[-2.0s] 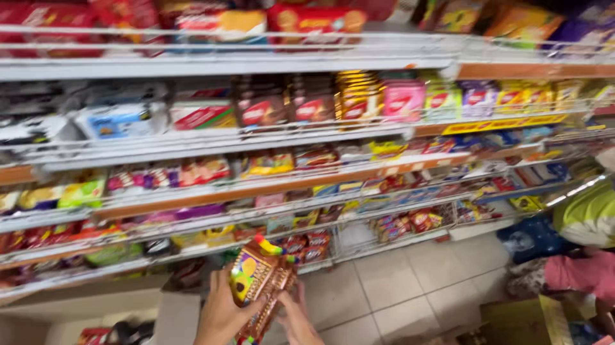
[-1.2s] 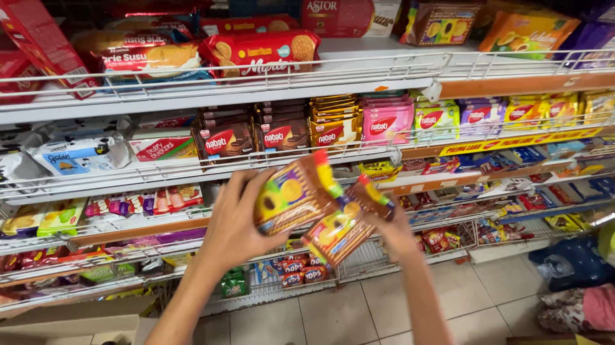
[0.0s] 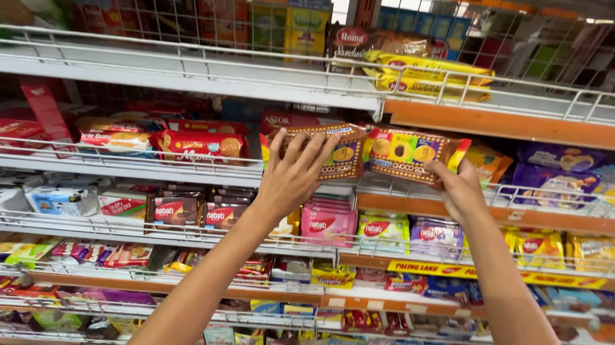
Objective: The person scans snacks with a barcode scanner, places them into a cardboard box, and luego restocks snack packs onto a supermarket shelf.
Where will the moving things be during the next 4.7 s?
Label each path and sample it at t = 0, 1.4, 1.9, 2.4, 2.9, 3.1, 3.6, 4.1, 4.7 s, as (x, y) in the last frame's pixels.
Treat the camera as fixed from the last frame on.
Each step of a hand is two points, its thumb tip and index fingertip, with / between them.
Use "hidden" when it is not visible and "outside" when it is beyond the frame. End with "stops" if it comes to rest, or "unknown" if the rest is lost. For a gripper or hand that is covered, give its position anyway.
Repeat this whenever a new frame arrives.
brown Choco Soes snack pack: (317, 151) (372, 145) (385, 153) (383, 163) (387, 159) (387, 159) hidden hidden hidden
left hand: (313, 173)/(335, 134) (369, 172)/(372, 140) (352, 157)/(334, 131) (355, 166)/(348, 142) (337, 225)/(331, 200) (273, 292)/(266, 276) outside outside outside
right hand: (433, 163)/(440, 152) (391, 157)/(410, 135) (410, 162)/(416, 140) (405, 166)/(411, 148) (379, 219)/(381, 197) (287, 273)/(282, 255) outside outside outside

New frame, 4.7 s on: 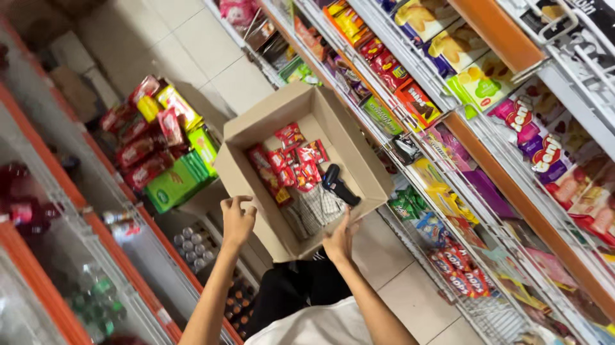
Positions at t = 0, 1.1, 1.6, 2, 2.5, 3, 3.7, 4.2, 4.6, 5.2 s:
open cardboard box: (300, 172) (289, 154) (299, 161) (307, 163) (313, 166) (310, 167) (297, 143) (296, 146) (300, 150) (290, 140)
left hand: (252, 204)/(247, 195) (237, 169)/(239, 146) (240, 170)/(241, 159) (244, 173)/(243, 159) (245, 173)/(243, 160) (242, 177)/(243, 163) (241, 157)/(251, 151) (229, 152)/(239, 147) (232, 155)/(238, 147) (227, 141)/(239, 142)
right hand: (323, 228)/(352, 205) (306, 219)/(339, 212) (307, 219)/(339, 212) (311, 221)/(338, 215) (314, 223)/(339, 218) (317, 216)/(341, 213) (285, 178)/(307, 181) (234, 168)/(253, 170) (234, 168)/(254, 168) (233, 162)/(251, 161)

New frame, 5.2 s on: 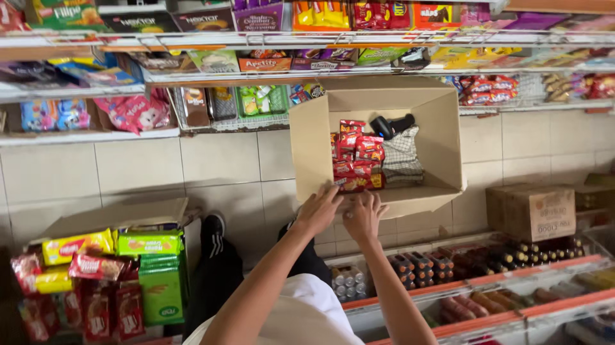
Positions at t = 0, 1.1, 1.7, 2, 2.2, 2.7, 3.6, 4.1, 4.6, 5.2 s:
open cardboard box: (380, 149) (376, 152) (372, 156) (371, 156) (365, 154) (365, 160) (387, 154) stops
black barcode scanner: (388, 126) (388, 126) (388, 126) (388, 126) (388, 126) (388, 126) (366, 139) (375, 145) (400, 151) (407, 171)
small red cookie packet: hidden hidden hidden hidden hidden hidden (350, 161) (337, 167) (342, 166) (363, 143)
left hand: (331, 209)/(336, 198) (317, 179)/(306, 167) (312, 183)/(299, 168) (322, 187)/(298, 169) (310, 190)/(292, 171) (317, 187)/(307, 166) (360, 171)/(341, 155) (341, 167)/(330, 162) (340, 164)/(337, 162) (363, 140)/(361, 134)
right hand: (347, 213)/(355, 196) (435, 174)/(453, 161) (430, 175)/(435, 169) (424, 188)/(434, 174) (427, 186)/(433, 176) (426, 194)/(434, 182) (362, 157)/(364, 135) (373, 153)/(372, 165) (392, 162)/(394, 163) (396, 192)/(397, 186)

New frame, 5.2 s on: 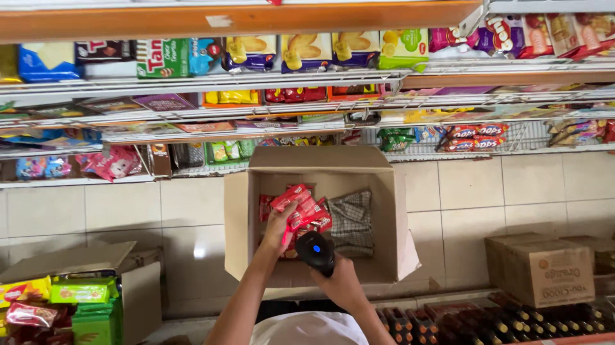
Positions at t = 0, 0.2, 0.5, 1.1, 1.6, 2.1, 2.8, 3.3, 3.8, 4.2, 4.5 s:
black barcode scanner: (316, 252) (312, 258) (304, 263) (197, 281) outside (82, 305) outside outside (196, 255) (304, 288) (328, 281)
small red cookie packet: (296, 206) (294, 209) (280, 213) (171, 258) (97, 253) (88, 282) outside outside hidden hidden hidden
left hand: (295, 203)/(297, 194) (289, 204)/(294, 195) (272, 212)/(280, 203) (157, 267)/(168, 252) (79, 265)/(93, 250) (87, 290)/(84, 258) outside outside (169, 238)/(178, 230) (281, 243)/(283, 239) (299, 247)/(300, 234)
right hand: (314, 269)/(320, 260) (310, 275)/(316, 258) (298, 274)/(307, 264) (188, 286)/(198, 276) outside/(112, 320) (111, 300)/(111, 278) outside/(5, 221) (1, 234)/(25, 221) (196, 257)/(202, 248) (294, 286)/(295, 284) (315, 284)/(313, 281)

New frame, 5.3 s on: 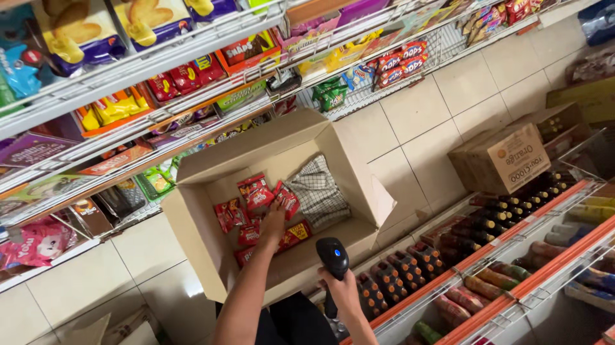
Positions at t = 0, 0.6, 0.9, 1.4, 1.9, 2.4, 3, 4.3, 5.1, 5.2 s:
black barcode scanner: (332, 260) (299, 280) (195, 335) outside outside outside outside (315, 259) (322, 259) (321, 260)
small red cookie packet: hidden (239, 260) (82, 336) outside outside outside outside hidden hidden hidden
small red cookie packet: (285, 199) (285, 199) (285, 199) (285, 199) (285, 199) (285, 199) (285, 199) (285, 199) (284, 213) (283, 217)
left hand: (279, 219)/(282, 204) (216, 254)/(224, 256) (24, 331)/(37, 331) outside outside outside outside (288, 223)/(283, 206) (284, 215)/(280, 212) (275, 218)/(280, 218)
right hand: (321, 271)/(322, 270) (294, 306)/(302, 297) outside outside outside outside outside (300, 271)/(301, 271) (308, 273)/(309, 271) (307, 276)/(309, 274)

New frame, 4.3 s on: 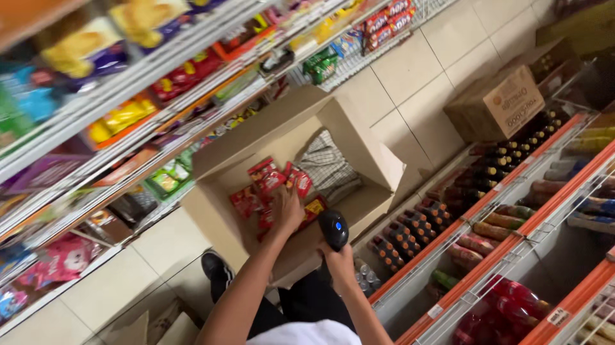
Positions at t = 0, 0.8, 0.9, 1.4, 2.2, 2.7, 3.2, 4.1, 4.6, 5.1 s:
black barcode scanner: (333, 230) (340, 230) (339, 230) (237, 344) outside outside outside outside (249, 279) (326, 221)
small red cookie packet: (297, 179) (297, 193) (296, 196) (171, 294) outside outside outside outside hidden hidden
left hand: (302, 202)/(294, 186) (296, 195)/(292, 194) (289, 200)/(293, 199) (166, 278)/(189, 259) outside outside outside outside (198, 293)/(201, 284) (294, 205)/(287, 196)
right hand: (322, 244)/(322, 244) (329, 244)/(330, 242) (329, 247)/(330, 245) outside/(243, 320) outside outside outside outside (232, 296)/(232, 286) (316, 235)/(316, 234)

